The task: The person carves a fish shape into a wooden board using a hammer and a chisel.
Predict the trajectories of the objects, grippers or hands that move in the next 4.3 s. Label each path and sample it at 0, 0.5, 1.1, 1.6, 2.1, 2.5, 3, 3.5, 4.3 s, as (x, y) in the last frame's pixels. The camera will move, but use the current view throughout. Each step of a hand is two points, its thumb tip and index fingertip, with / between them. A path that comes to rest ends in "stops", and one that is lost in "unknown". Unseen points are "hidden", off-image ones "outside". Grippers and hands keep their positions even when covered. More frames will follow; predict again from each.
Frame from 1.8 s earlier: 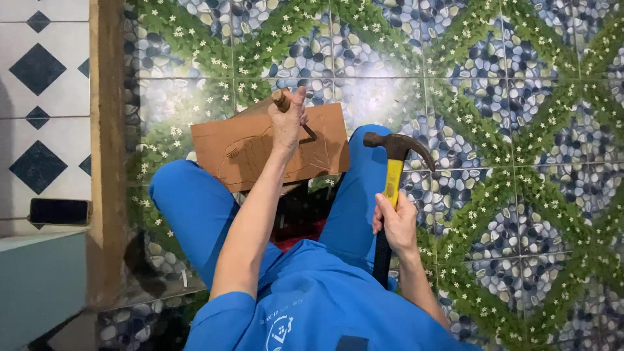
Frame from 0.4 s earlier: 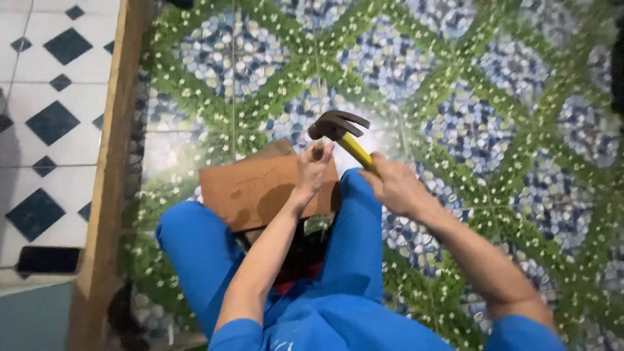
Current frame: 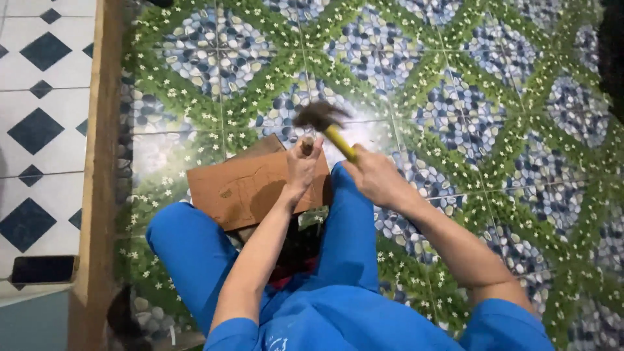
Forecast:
claw hammer with yellow and black handle: (343, 146) (378, 179) (373, 193) (374, 191) (376, 191) (378, 189) (379, 188) (375, 185) (352, 149)
wooden-handled chisel: (306, 152) (275, 145) (287, 172) (288, 171) (280, 147) (269, 157) (272, 157) (293, 154) (304, 147)
left hand: (323, 139)/(314, 157) (277, 123)/(276, 137) (309, 165)/(295, 165) (307, 164)/(295, 162) (298, 138)/(292, 142) (265, 135)/(267, 152) (272, 133)/(274, 149) (310, 136)/(303, 152) (319, 134)/(311, 150)
right hand: (341, 165)/(353, 161) (368, 181)/(370, 192) (364, 192)/(364, 199) (365, 189)/(366, 196) (368, 188)/(368, 194) (370, 185)/(369, 192) (370, 185)/(370, 191) (366, 186)/(366, 192) (338, 160)/(350, 156)

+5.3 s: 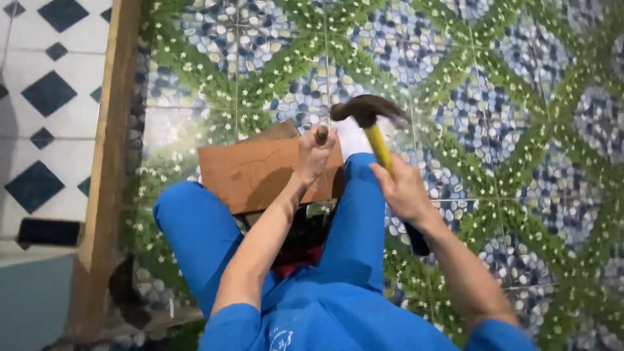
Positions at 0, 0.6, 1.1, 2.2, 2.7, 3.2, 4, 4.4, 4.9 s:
claw hammer with yellow and black handle: (382, 156) (397, 200) (417, 205) (420, 200) (420, 199) (419, 198) (408, 197) (429, 197) (421, 197)
wooden-handled chisel: (320, 139) (319, 171) (359, 185) (351, 171) (350, 170) (350, 170) (347, 163) stops
left hand: (335, 129)/(325, 147) (335, 176)/(327, 166) (385, 187)/(377, 189) (368, 167)/(367, 171) (369, 164)/(366, 167) (367, 164)/(365, 166) (362, 163)/(359, 162) (361, 165)/(357, 163) (358, 164)/(354, 163)
right hand: (367, 167)/(374, 169) (390, 200)/(386, 211) (410, 207)/(406, 215) (411, 203)/(410, 215) (411, 204)/(409, 217) (411, 203)/(409, 215) (400, 202)/(394, 210) (413, 198)/(402, 228) (408, 200)/(401, 218)

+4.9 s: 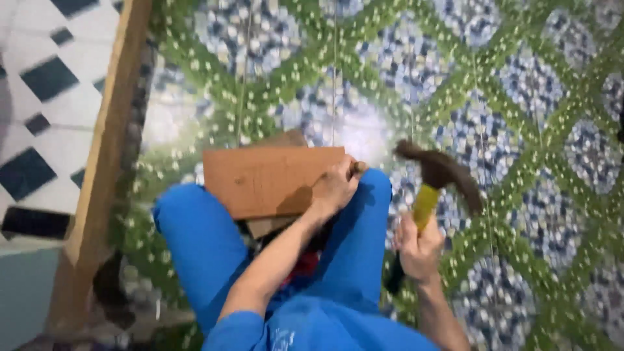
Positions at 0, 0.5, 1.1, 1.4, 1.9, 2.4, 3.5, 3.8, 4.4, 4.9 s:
claw hammer with yellow and black handle: (422, 213) (416, 216) (398, 220) (399, 218) (397, 216) stops
wooden-handled chisel: (346, 171) (353, 198) (285, 164) (283, 161) (289, 164) (289, 184) (302, 151) (283, 146) (275, 152) (289, 150)
left hand: (359, 172)/(355, 170) (378, 205)/(366, 206) (325, 175)/(307, 160) (323, 178)/(306, 154) (317, 175)/(308, 153) (318, 189)/(321, 163) (308, 137)/(304, 136) (285, 133)/(274, 121) (268, 137)/(255, 134) (291, 140)/(279, 131)
right hand: (410, 214)/(401, 231) (407, 216)/(400, 238) (391, 220)/(386, 227) (390, 220)/(385, 227) (389, 217)/(384, 224) stops

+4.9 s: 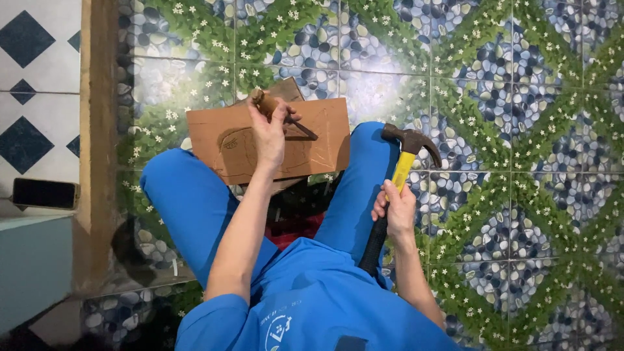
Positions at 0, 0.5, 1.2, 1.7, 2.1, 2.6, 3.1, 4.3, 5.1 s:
claw hammer with yellow and black handle: (399, 179) (399, 180) (392, 158) (379, 160) (391, 178) (394, 180) (396, 178) (405, 177) (407, 178)
wooden-handled chisel: (279, 113) (300, 119) (323, 132) (322, 130) (281, 116) (296, 137) (321, 131) (363, 169) (359, 159)
left hand: (280, 102)/(267, 92) (315, 118)/(304, 104) (335, 129)/(333, 118) (338, 132)/(331, 118) (282, 102)/(275, 99) (328, 148)/(305, 129) (336, 131)/(339, 116) (385, 172)/(385, 169) (381, 163)/(380, 161)
right hand: (389, 181)/(386, 188) (389, 181)/(385, 189) (373, 163)/(381, 167) (361, 172)/(376, 174) (380, 177)/(376, 188) (384, 180)/(380, 188) (387, 179)/(383, 188) (402, 178)/(398, 186) (401, 179)/(397, 187)

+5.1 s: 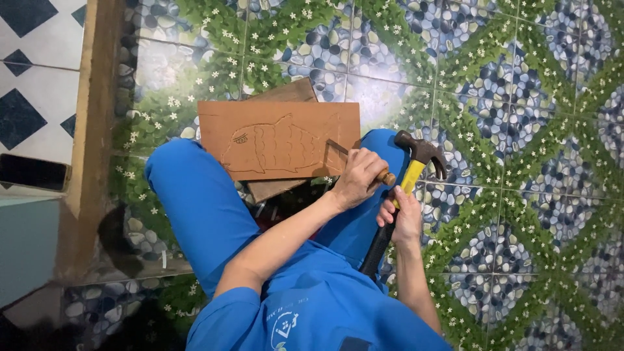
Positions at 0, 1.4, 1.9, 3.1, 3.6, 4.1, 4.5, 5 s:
claw hammer with yellow and black handle: (406, 187) (406, 188) (406, 187) (408, 203) (413, 204) (414, 205) (410, 205) (417, 208)
wooden-handled chisel: (366, 165) (365, 159) (366, 159) (359, 147) (358, 143) (357, 144) (358, 145) (330, 136)
left hand: (387, 171)/(387, 169) (385, 161)/(384, 162) (384, 160)/(382, 164) (384, 155)/(382, 144) (376, 154)/(379, 141) (374, 154)/(377, 143) (381, 152)/(380, 147) (362, 152)/(352, 156)
right hand: (400, 188)/(395, 194) (400, 188)/(395, 196) (401, 188)/(396, 196) (395, 202)/(388, 211) (396, 208)/(395, 207) (397, 207)/(396, 205) (396, 204)/(391, 217) (404, 207)/(398, 223)

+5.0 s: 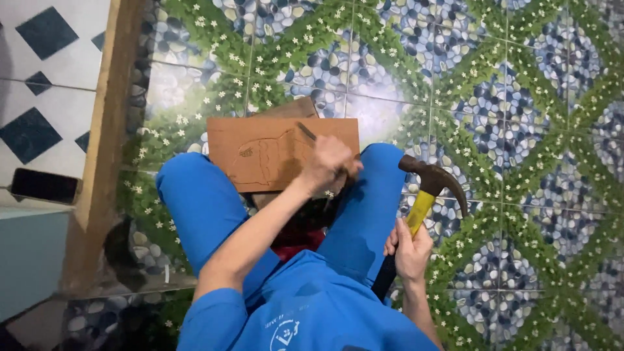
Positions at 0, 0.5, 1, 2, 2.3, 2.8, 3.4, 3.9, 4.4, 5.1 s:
claw hammer with yellow and black handle: (414, 218) (404, 216) (401, 207) (402, 201) (404, 201) stops
wooden-handled chisel: (328, 149) (287, 133) (289, 107) (298, 201) (300, 203) (304, 205) (325, 234) (311, 185) (315, 177) (332, 114)
left hand: (359, 165)/(349, 168) (336, 146)/(313, 128) (299, 107)/(298, 93) (313, 202)/(326, 180) (317, 197)/(327, 179) (319, 201)/(330, 179) (343, 237)/(348, 208) (330, 186)/(327, 156) (333, 176)/(328, 154) (352, 111)/(348, 107)
right hand: (402, 218)/(396, 234) (393, 215)/(389, 225) (392, 207)/(390, 218) (393, 203)/(389, 209) stops

